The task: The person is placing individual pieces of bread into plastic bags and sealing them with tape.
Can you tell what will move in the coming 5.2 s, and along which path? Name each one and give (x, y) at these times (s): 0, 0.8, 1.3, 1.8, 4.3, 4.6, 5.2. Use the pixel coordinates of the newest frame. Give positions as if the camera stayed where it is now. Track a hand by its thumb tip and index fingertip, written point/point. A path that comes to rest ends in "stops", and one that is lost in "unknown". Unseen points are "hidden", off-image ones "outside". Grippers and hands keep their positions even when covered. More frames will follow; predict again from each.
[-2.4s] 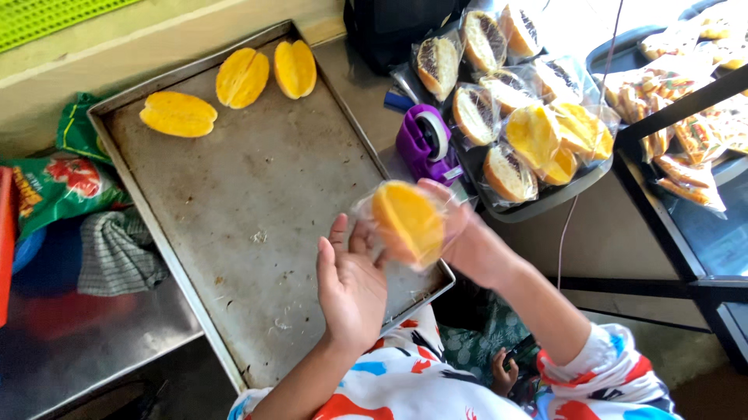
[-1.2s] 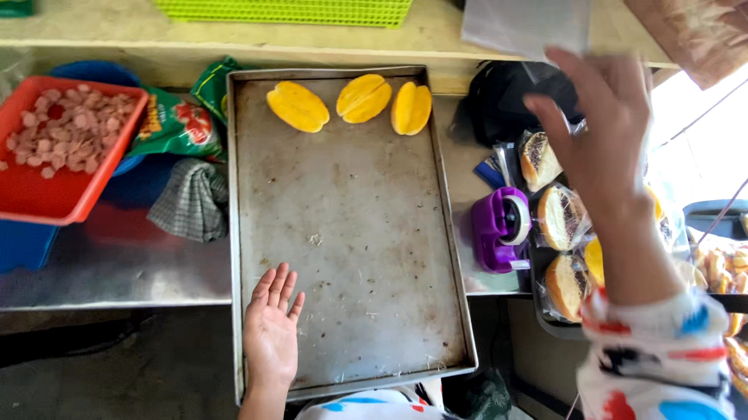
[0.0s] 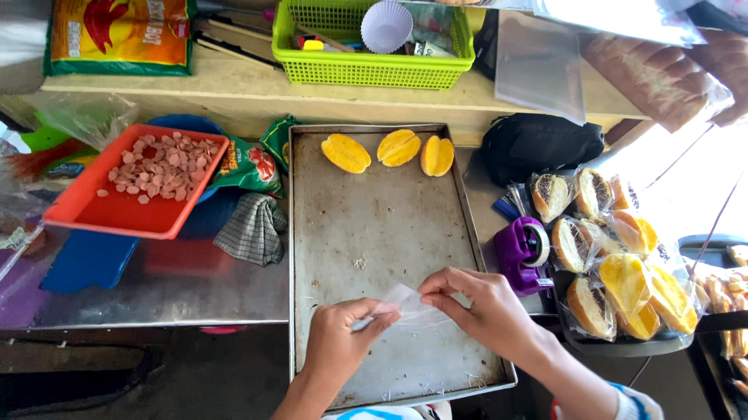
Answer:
split bun with yellow spread: (437, 155) (437, 155) (437, 155) (437, 155) (434, 157) (444, 166) (484, 233)
clear plastic bag: (406, 307) (379, 314) (406, 344) (401, 360) hidden (321, 284) (365, 272)
left hand: (397, 316)/(392, 312) (378, 313)/(371, 297) (414, 343)/(417, 320) (369, 350)/(363, 267) unknown
right hand: (426, 300)/(424, 293) (411, 308)/(411, 295) (408, 352)/(389, 348) (391, 385)/(360, 351) (431, 166)/(440, 170) (450, 184)/(448, 179) (533, 260)/(510, 230)

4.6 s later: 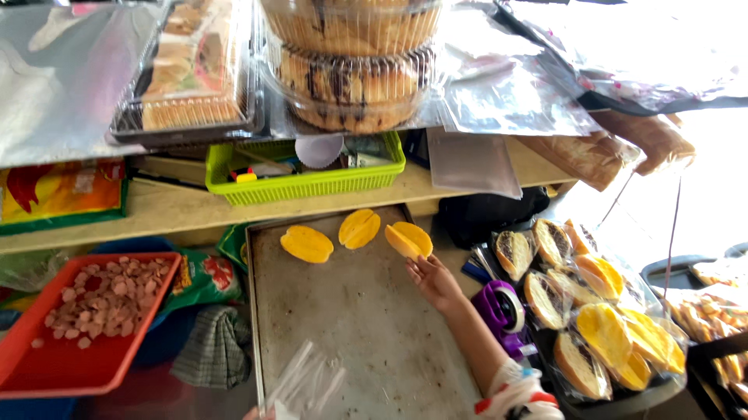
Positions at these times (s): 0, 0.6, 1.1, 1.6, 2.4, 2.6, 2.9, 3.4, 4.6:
split bun with yellow spread: (409, 240) (460, 320) outside outside outside outside outside outside outside
clear plastic bag: (304, 383) (340, 398) outside outside outside outside outside outside outside
left hand: (280, 397)/(280, 397) outside/(306, 383) outside/(347, 405) outside/(355, 410) outside outside outside outside outside/(388, 405)
right hand: (419, 256)/(416, 250) (513, 348)/(483, 313) (464, 419)/(424, 386) outside/(409, 404) outside/(429, 416) outside outside outside (428, 386)/(415, 373)

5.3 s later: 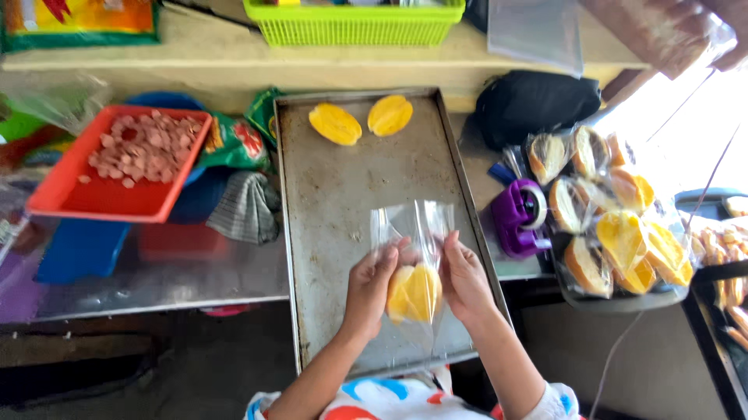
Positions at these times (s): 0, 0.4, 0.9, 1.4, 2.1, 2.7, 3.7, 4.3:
split bun with yellow spread: (414, 293) (411, 300) (414, 299) (419, 303) (415, 313) (425, 322) (424, 335) (417, 330)
clear plastic bag: (414, 271) (411, 275) (414, 281) (420, 294) (419, 298) (426, 321) (428, 336) (418, 336)
left hand: (394, 248)/(405, 239) (399, 258)/(413, 248) (391, 258)/(412, 262) (401, 256)/(410, 255) (413, 270)/(419, 267) (424, 286)/(434, 276) (422, 291)/(420, 293) (409, 283)/(411, 291)
right hand: (452, 232)/(432, 240) (434, 241)/(423, 254) (432, 246)/(425, 247) (430, 254)/(426, 254) (435, 250)/(438, 240) (441, 278)/(435, 271) (442, 299)/(427, 310) (512, 265)/(519, 256)

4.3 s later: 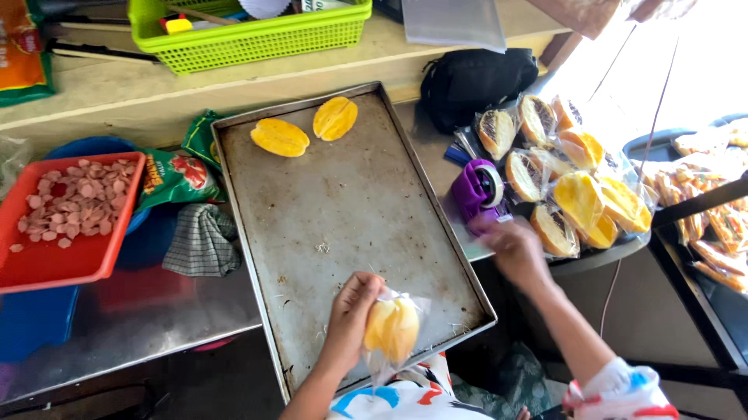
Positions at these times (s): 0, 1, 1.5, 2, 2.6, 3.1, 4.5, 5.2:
split bun with yellow spread: (392, 328) (353, 318) (374, 346) (379, 380) (399, 349) (435, 273) (543, 140) (543, 140)
clear plastic bag: (394, 334) (356, 321) (377, 348) (382, 377) (399, 349) (438, 269) (543, 140) (543, 140)
piece of clear tape: hidden (504, 224) (425, 257) (381, 326) hidden hidden hidden hidden
left hand: (376, 283)/(380, 289) (327, 273)/(333, 282) (347, 284)/(352, 296) (358, 307)/(365, 319) (389, 280)/(392, 293) (397, 238)/(403, 238) (295, 284)/(296, 274) (305, 263)/(311, 250)
right hand: (477, 241)/(483, 231) (502, 233)/(504, 242) (458, 246)/(450, 267) (393, 336)/(418, 338) (427, 326)/(413, 327) (488, 257)/(445, 257) (464, 48)/(452, 39) (482, 4)/(480, 8)

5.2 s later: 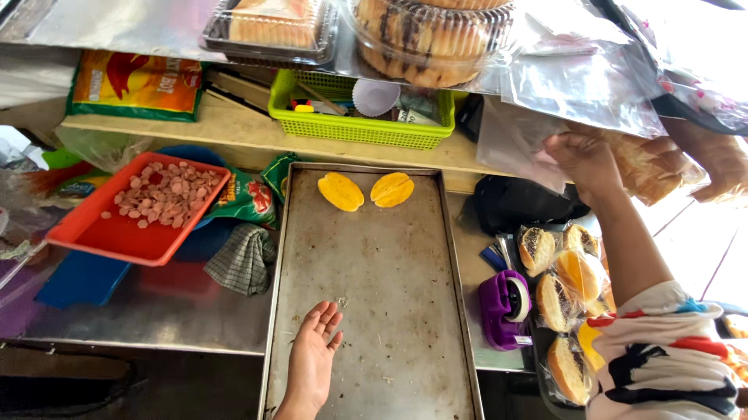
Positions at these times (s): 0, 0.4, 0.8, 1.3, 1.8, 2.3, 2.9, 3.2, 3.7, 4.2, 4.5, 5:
clear plastic bag: (522, 149) (471, 211) (364, 344) (345, 358) (363, 412) (369, 410) (359, 394) (380, 413) outside outside (361, 418) (287, 346)
left hand: (316, 314)/(325, 304) (344, 338)/(332, 300) (348, 355)/(358, 340) (343, 367)/(344, 335) (360, 413)/(371, 368) outside/(368, 384) outside outside/(333, 328) outside/(347, 370) outside/(366, 395) (328, 414)/(361, 378) (241, 367)/(263, 333)
right hand: (544, 144)/(543, 147) (516, 231)/(499, 240) (374, 356)/(380, 328) (361, 358)/(339, 356) (383, 407)/(352, 391) (380, 416)/(352, 403) outside outside/(345, 368) outside/(330, 413) outside outside/(329, 395) (428, 204)/(424, 198)

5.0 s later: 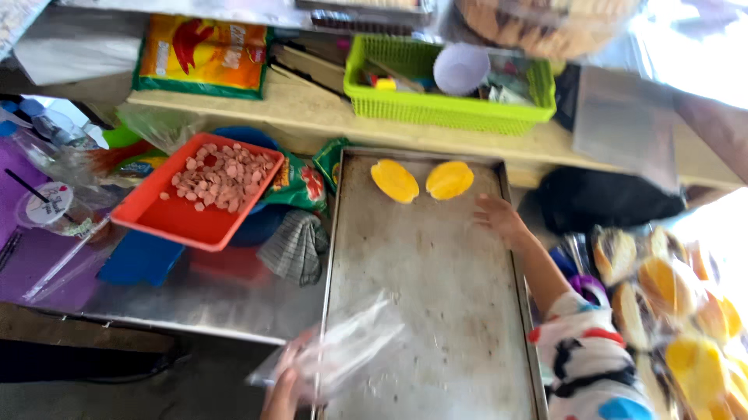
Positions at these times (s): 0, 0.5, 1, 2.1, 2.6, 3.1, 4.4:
split bun with yellow spread: (449, 180) (450, 182) (464, 196) (419, 383) (400, 417) outside (395, 415)
clear plastic bag: (337, 348) (319, 356) (331, 326) (418, 374) (397, 398) (424, 396) (417, 363)
left hand: (292, 369)/(312, 331) (275, 380)/(285, 365) (288, 359)/(298, 314) (302, 418)/(384, 342) (380, 347)/(441, 379) (387, 351)/(430, 372) (383, 331)/(401, 320)
right hand: (482, 202)/(477, 195) (469, 169)/(462, 176) (494, 184)/(478, 186) (457, 310)/(437, 306) (441, 347)/(422, 337) (437, 375)/(421, 363) (468, 312)/(452, 312)

